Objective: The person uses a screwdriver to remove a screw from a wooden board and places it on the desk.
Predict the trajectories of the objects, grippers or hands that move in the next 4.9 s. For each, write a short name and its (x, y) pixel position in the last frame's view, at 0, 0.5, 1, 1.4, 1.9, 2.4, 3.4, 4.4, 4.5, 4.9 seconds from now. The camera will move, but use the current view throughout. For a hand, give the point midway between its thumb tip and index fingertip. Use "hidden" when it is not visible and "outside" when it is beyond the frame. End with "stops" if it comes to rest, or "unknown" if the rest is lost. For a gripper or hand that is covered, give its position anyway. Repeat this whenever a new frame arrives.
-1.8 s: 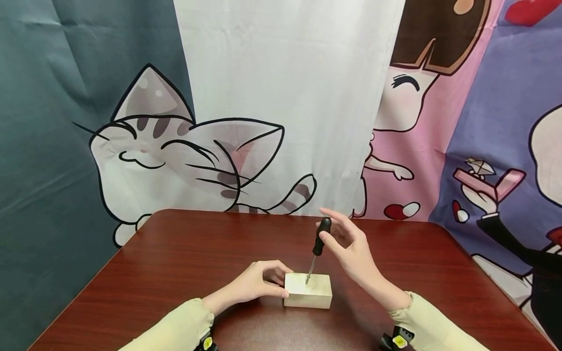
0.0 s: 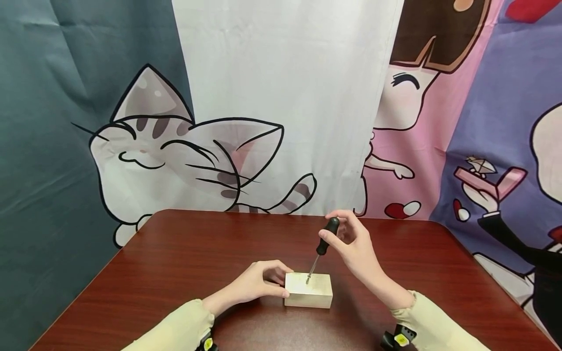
right hand: (324, 226) (326, 222) (326, 221) (323, 223) (325, 221) stops

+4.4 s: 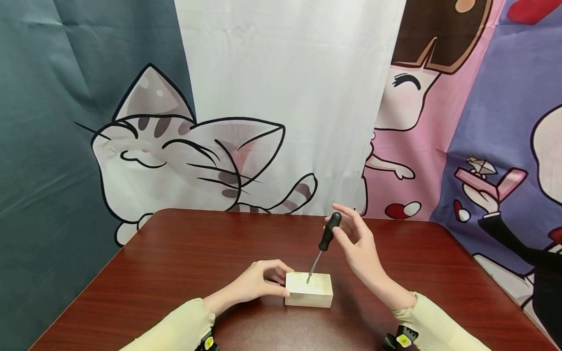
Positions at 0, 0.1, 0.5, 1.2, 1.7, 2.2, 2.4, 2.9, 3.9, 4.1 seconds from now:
black-handled screwdriver: (325, 242) (326, 242) (325, 243) (325, 241) (325, 241) (326, 243) (327, 243) (328, 243) (344, 237) (355, 239)
right hand: (333, 219) (333, 218) (331, 220) (332, 219) (330, 220) (329, 221) (330, 221) (333, 222) (360, 237) (373, 244)

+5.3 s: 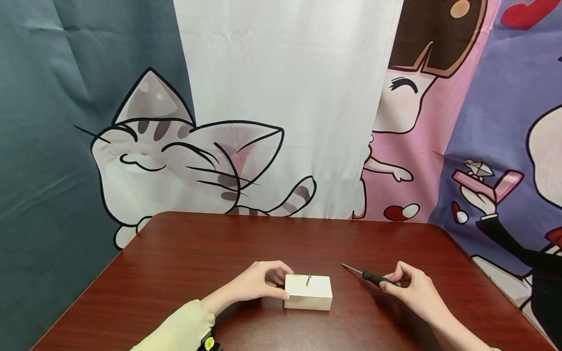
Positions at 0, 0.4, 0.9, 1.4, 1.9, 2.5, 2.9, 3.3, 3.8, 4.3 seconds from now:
black-handled screwdriver: (370, 277) (368, 282) (368, 290) stops
left hand: (292, 287) (299, 275) (306, 277) (310, 283) stops
right hand: (386, 286) (382, 290) (377, 298) (375, 302) stops

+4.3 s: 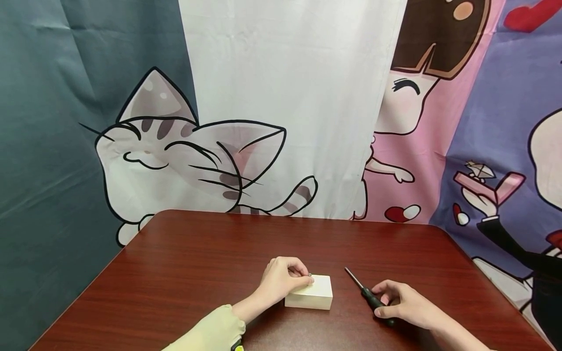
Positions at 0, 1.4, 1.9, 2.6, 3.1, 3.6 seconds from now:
small metal screw: (310, 276) (310, 273) (293, 266) (253, 269) (237, 269) hidden
left hand: (310, 282) (310, 279) (294, 271) (252, 274) (235, 272) unknown

